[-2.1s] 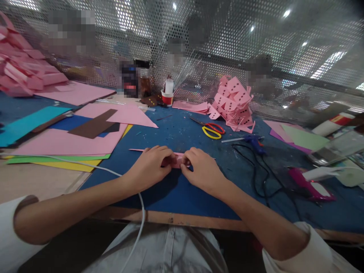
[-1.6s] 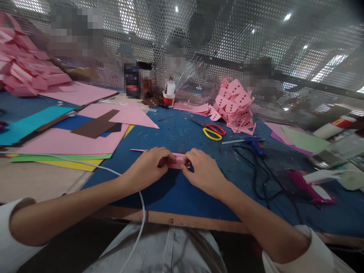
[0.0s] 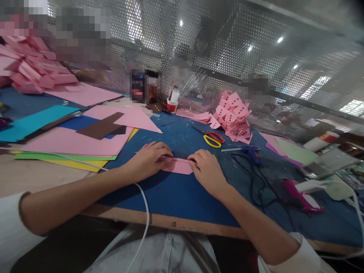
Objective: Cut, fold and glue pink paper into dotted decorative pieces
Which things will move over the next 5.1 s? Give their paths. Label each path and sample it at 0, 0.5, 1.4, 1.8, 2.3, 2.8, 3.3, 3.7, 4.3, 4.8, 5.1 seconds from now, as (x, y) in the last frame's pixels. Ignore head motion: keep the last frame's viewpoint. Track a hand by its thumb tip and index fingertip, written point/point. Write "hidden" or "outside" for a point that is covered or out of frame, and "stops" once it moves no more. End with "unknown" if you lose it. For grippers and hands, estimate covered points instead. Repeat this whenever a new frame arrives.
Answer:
folded pink paper piece: (177, 165) (179, 166) (169, 144) (166, 135) (161, 122) (164, 122) (167, 126) (167, 130) stops
red and yellow handled scissors: (210, 138) (210, 138) (207, 138) (210, 137) (201, 150) (199, 158) (197, 161) stops
left hand: (171, 159)/(174, 158) (173, 162)/(174, 158) (160, 136)/(167, 138) (159, 130)/(163, 131) (154, 120)/(158, 123) (155, 120)/(159, 123) (159, 125)/(162, 127) (160, 128)/(163, 130) stops
right hand: (192, 161)/(189, 162) (193, 161)/(191, 161) (208, 138)/(211, 134) (209, 138)/(213, 136) (191, 151)/(195, 156) (190, 160)/(201, 166) (187, 162)/(198, 169) (185, 163)/(197, 169) stops

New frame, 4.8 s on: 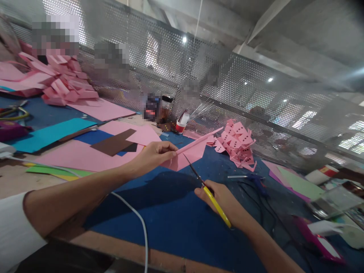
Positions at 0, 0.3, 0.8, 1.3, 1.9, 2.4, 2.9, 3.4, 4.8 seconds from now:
left hand: (178, 153)/(179, 155) (177, 153)/(179, 155) (177, 153)/(179, 154) (177, 153)/(178, 154) (177, 154)/(178, 155) (177, 153)/(178, 155) (177, 153)/(178, 155) (177, 153)/(178, 155) (181, 161)/(177, 166)

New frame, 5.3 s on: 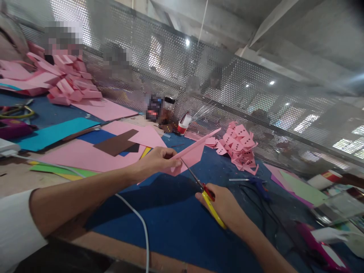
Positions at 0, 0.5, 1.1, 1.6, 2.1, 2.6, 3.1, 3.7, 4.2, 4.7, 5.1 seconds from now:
folded pink paper piece: (183, 159) (184, 159) (184, 159) (184, 159) (183, 159) (183, 159) (180, 152) (183, 163) (185, 176) (185, 186) (188, 188)
red and yellow handled scissors: (205, 192) (205, 193) (205, 193) (205, 193) (205, 193) (205, 193) (223, 199) (210, 161) stops
left hand: (183, 163)/(179, 168) (183, 162)/(179, 167) (183, 163)/(179, 167) (183, 163)/(179, 168) (183, 164)/(179, 167) (183, 164)/(178, 167) (180, 156)/(172, 162) (184, 169)/(178, 168) (187, 181)/(185, 178) (186, 191)/(189, 184) (181, 188)/(192, 183)
right hand: (198, 194)/(208, 201) (202, 195)/(207, 201) (200, 195)/(208, 203) (200, 196)/(207, 204) (200, 196)/(208, 204) (199, 196)/(208, 204) (214, 207)/(224, 207) (210, 160)/(212, 156) (197, 190)/(194, 181) (195, 194)/(192, 191) (195, 194)/(194, 192)

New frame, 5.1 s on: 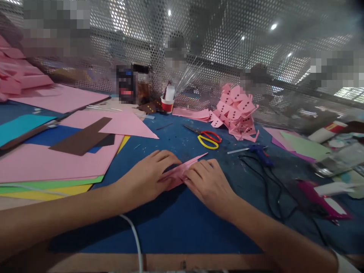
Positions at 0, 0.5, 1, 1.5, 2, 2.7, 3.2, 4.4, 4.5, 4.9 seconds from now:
left hand: (169, 176)/(182, 168) (173, 179)/(180, 179) (171, 185)/(179, 182) (170, 185)/(184, 183) stops

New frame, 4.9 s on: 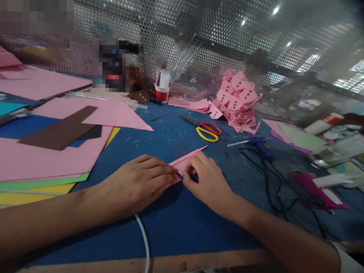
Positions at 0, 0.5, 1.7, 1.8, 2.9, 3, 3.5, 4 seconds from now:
left hand: (168, 184)/(182, 179) (168, 184)/(181, 179) (164, 183)/(179, 180) (164, 183)/(179, 180) (164, 183)/(179, 180) (164, 183)/(180, 181) (163, 181)/(177, 181) (162, 181)/(175, 181)
right hand: (188, 172)/(188, 175) (187, 173)/(188, 175) (190, 174)/(180, 175) (190, 174)/(180, 174) (195, 175)/(186, 178) (196, 174)/(183, 174) (190, 175)/(176, 172) (188, 174)/(177, 172)

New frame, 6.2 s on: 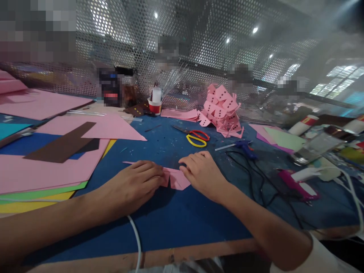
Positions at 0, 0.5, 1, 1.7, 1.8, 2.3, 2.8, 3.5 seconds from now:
folded pink paper piece: (173, 177) (177, 181) (175, 182) (174, 184) stops
left hand: (161, 186)/(171, 185) (166, 184)/(169, 181) (164, 177)/(167, 179) (164, 178)/(167, 181) (164, 180)/(167, 182) (164, 179)/(165, 179) (163, 177)/(162, 179) (164, 177)/(162, 179)
right hand: (183, 166)/(180, 163) (183, 172)/(181, 171) (178, 175)/(172, 174) (173, 176)/(170, 176) (173, 176)/(170, 176) (173, 175)/(170, 176) (170, 175)/(169, 175) (169, 176)/(170, 175)

